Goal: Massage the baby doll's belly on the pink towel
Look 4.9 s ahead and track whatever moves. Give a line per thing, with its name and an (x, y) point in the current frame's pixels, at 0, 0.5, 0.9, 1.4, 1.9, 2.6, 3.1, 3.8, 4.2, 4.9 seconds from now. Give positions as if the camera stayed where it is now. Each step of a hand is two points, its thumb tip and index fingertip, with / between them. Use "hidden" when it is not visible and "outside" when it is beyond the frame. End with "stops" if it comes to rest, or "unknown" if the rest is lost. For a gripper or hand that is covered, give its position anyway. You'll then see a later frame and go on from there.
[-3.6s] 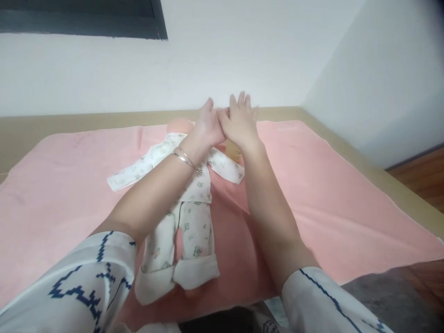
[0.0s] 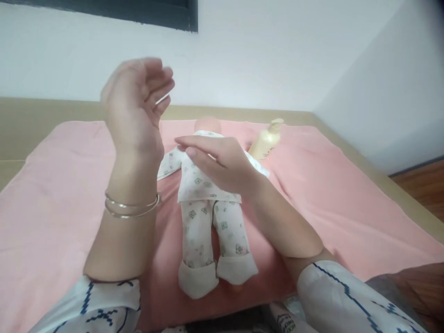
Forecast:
baby doll in white patterned pajamas: (205, 183) (207, 190) (207, 192) (208, 190) (210, 187) (209, 184) (212, 181) (213, 183) stops
left hand: (138, 80)/(162, 72) (187, 143)/(194, 142) (187, 144)/(194, 143) stops
right hand: (187, 150)/(170, 144) (196, 157)/(189, 160) (196, 156)/(189, 160) (197, 159)/(190, 161) (200, 159)/(191, 161) (197, 157)/(189, 158) (203, 156)/(207, 141) (206, 158)/(210, 142) (201, 164)/(196, 148) (198, 166)/(193, 152)

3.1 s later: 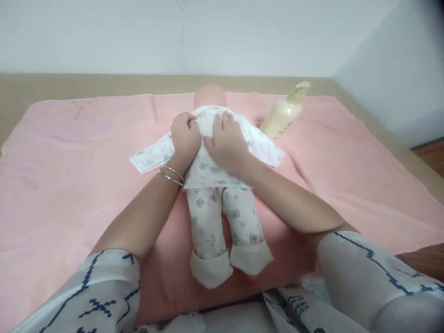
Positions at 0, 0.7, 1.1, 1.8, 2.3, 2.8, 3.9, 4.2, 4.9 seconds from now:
left hand: (189, 125)/(196, 125) (186, 127)/(195, 123) (186, 127)/(195, 124) (187, 127)/(195, 125) (187, 127)/(195, 125) (193, 121)/(198, 123) (204, 128)/(206, 126) (208, 132)/(204, 129) (205, 127)/(204, 118)
right hand: (206, 137)/(210, 118) (210, 139)/(213, 119) (205, 147)/(197, 128) (202, 150)/(193, 133) (209, 142)/(212, 122) (209, 135)/(205, 117) (215, 137)/(218, 123) (219, 127)/(217, 124) (217, 133)/(218, 134)

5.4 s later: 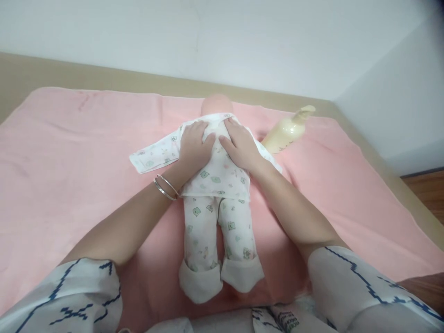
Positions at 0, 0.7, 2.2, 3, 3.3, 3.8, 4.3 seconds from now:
right hand: (220, 136)/(219, 125) (223, 145)/(222, 143) (220, 137)/(223, 122) (220, 139)/(224, 122) (219, 139)/(223, 123) (219, 139)/(225, 123) (221, 142)/(228, 136)

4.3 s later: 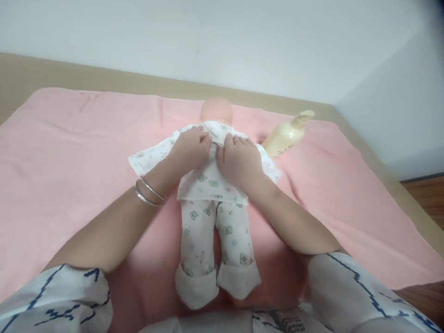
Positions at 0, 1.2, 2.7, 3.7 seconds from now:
right hand: (220, 145)/(227, 139) (219, 146)/(222, 153) (222, 141)/(223, 127) (221, 145)/(216, 125)

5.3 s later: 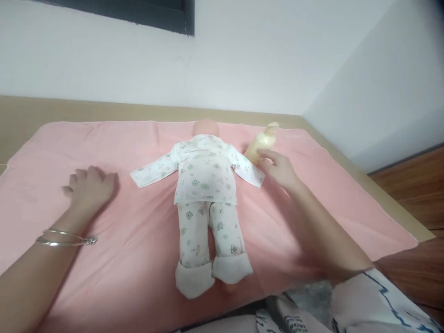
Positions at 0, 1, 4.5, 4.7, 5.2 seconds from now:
left hand: (115, 174)/(101, 176) (103, 166)/(83, 162) (235, 99)/(241, 110) (240, 101)/(246, 111) (246, 100)/(250, 116)
right hand: (261, 162)/(254, 154) (309, 173)/(311, 167) unknown

